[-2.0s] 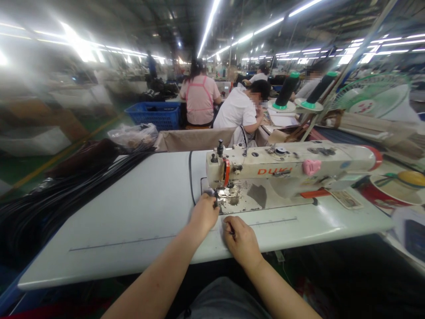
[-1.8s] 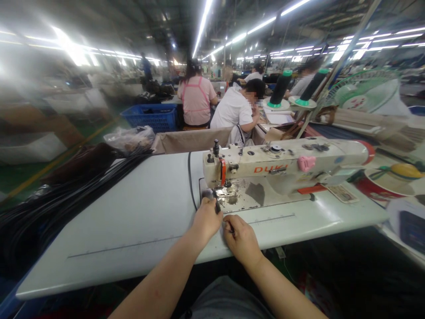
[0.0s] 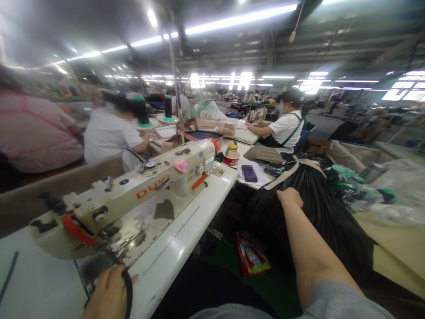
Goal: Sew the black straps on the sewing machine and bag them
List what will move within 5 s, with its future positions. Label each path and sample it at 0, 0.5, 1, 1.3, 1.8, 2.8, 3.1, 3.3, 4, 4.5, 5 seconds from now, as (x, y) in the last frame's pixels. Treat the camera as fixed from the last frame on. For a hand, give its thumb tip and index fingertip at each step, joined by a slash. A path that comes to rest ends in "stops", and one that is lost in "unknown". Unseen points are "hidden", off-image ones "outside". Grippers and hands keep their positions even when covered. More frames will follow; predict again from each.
black strap: (129, 291) (131, 287) (131, 289) (131, 290) (132, 276) (126, 264) (111, 257) (104, 252) (75, 228) (64, 220) (64, 215)
black strap: hidden (248, 231) (251, 207) (240, 206) (189, 258) (162, 271) (161, 276) (154, 276) (154, 275) (151, 278) (147, 281)
small thread snips: (269, 207) (252, 225) (250, 214) (243, 212) (199, 252) (179, 259) (179, 259) (175, 259) (169, 259) (168, 261) (163, 264)
right hand: (278, 191)/(284, 192) (246, 219)/(247, 221) (243, 206)/(243, 214) (235, 207)/(233, 215) (188, 259)/(189, 262) (165, 268)/(164, 261) (163, 275)/(165, 267) (159, 271)/(170, 274) (154, 267)/(156, 258) (151, 272)/(153, 263) (149, 272)/(147, 263)

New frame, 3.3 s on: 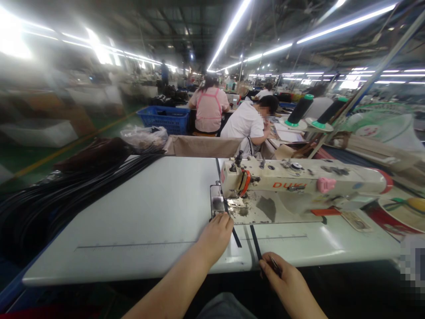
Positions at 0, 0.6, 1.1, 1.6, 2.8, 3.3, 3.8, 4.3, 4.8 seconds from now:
black strap: (225, 204) (220, 178) (220, 170) (220, 167) hidden hidden (205, 173) (185, 181) (173, 187)
black strap: (260, 260) (257, 257) (254, 257) (251, 255) (230, 221) (229, 220) (231, 218) (228, 211) (228, 211)
small thread snips: (275, 266) (267, 258) (264, 258) (260, 255) (234, 224) (234, 222) (243, 227) (212, 223) (200, 218)
left hand: (224, 226)/(232, 221) (225, 226)/(231, 222) (224, 217)/(229, 210) (222, 216)/(227, 208) (223, 187)/(225, 180) (220, 187)/(223, 184) (210, 181)/(209, 185) (193, 200)/(189, 201) (182, 220)/(178, 219)
right hand: (259, 259)/(262, 270) (256, 251)/(251, 243) (253, 251)/(248, 243) (251, 249)/(245, 239) (233, 224)/(228, 215) (233, 222)/(229, 213) (237, 224)/(234, 218) (212, 215)/(207, 225) (199, 211)/(195, 223)

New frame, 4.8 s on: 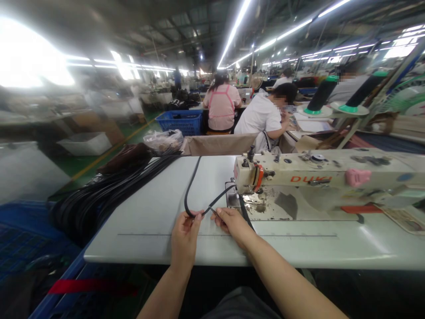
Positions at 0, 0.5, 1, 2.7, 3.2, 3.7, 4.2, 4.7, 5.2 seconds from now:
black strap: (243, 207) (243, 207) (241, 203) (243, 210) (245, 213) (246, 217) (247, 217) (240, 198) (239, 195)
small thread snips: (216, 214) (208, 217) (240, 223) hidden hidden hidden (253, 233) (262, 237) (261, 237)
left hand: (199, 215)/(195, 214) (193, 224)/(188, 221) (186, 223)/(183, 222) (65, 253)/(59, 257) (155, 218)/(158, 209) (240, 222)/(246, 211) (243, 223)/(246, 211) (240, 216)/(243, 206) (239, 212)/(243, 204)
right hand: (215, 206)/(212, 218) (207, 210)/(206, 225) (244, 225)/(240, 211) (251, 231)/(246, 216) (252, 234)/(247, 218) (253, 239)/(248, 219) (254, 235)/(250, 221) (258, 233)/(250, 230) (259, 234)/(251, 231)

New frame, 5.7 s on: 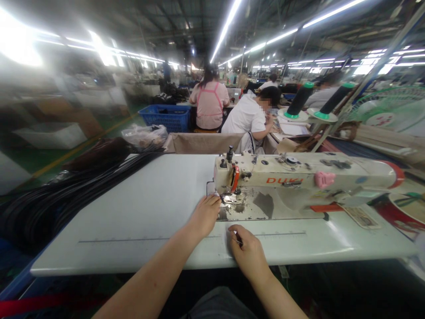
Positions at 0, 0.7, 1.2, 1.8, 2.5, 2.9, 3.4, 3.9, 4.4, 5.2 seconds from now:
black strap: (217, 192) (210, 169) (201, 176) (196, 191) (199, 211) (191, 225) (221, 251) (221, 243) stops
small thread snips: (238, 237) (239, 238) (239, 239) (239, 238) (241, 241) (254, 253) (332, 293) outside outside outside
left hand: (218, 208)/(223, 202) (220, 190)/(223, 188) (215, 200)/(216, 199) (218, 208)/(219, 208) (222, 221)/(223, 209) (223, 232)/(223, 215) (230, 237)/(227, 222) (225, 230)/(227, 227) (223, 229)/(227, 225) (225, 227)/(226, 222)
right hand: (235, 233)/(228, 232) (236, 234)/(230, 232) (236, 235)/(230, 233) (236, 235)/(229, 232) (236, 235)/(230, 235) (245, 247)/(240, 249) (342, 283)/(326, 287) outside outside outside/(394, 318)

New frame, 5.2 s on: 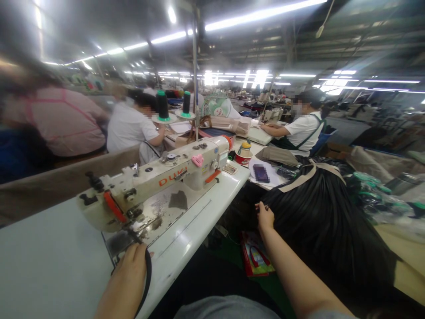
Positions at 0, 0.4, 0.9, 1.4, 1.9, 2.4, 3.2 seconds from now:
black strap: (149, 270) (148, 270) (150, 269) (160, 262) (146, 246) (124, 229) (106, 212)
black strap: (262, 205) (248, 221) (251, 206) (224, 204) (189, 238) (177, 239) (176, 243)
small thread snips: (267, 207) (255, 213) (249, 208) (228, 214) (199, 239) (186, 237) (185, 242)
left hand: (147, 253)/(148, 246) (146, 253)/(147, 245) (145, 252)/(146, 244) (139, 258)/(150, 248) (138, 256)/(147, 242) (140, 253)/(144, 242) (143, 247)/(140, 239)
right hand: (256, 201)/(254, 207) (245, 209)/(243, 216) (239, 205)/(237, 211) (217, 214)/(220, 218) (188, 245)/(186, 237) (173, 243)/(173, 235) (172, 247)/(173, 238)

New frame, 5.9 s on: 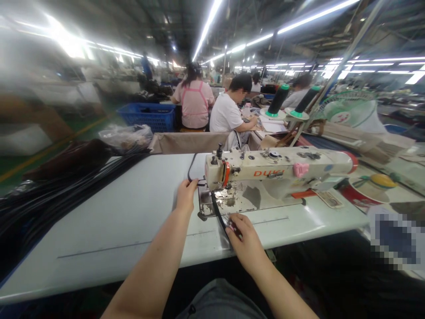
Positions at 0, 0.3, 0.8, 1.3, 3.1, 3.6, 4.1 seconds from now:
black strap: (190, 170) (180, 177) (162, 186) (159, 190) hidden hidden hidden
black strap: (222, 223) (215, 207) (215, 207) (215, 207) (214, 201) (215, 204) (216, 207)
small thread snips: (234, 228) (212, 223) (191, 218) (186, 220) hidden hidden hidden
left hand: (195, 179)/(195, 184) (189, 193)/(185, 195) (173, 217)/(169, 215) (168, 229)/(165, 226) unknown
right hand: (229, 227)/(225, 217) (210, 225)/(207, 225) (189, 210)/(187, 222) (185, 211)/(184, 225) (223, 223)/(219, 211) (225, 224)/(219, 212) (227, 229)/(218, 215)

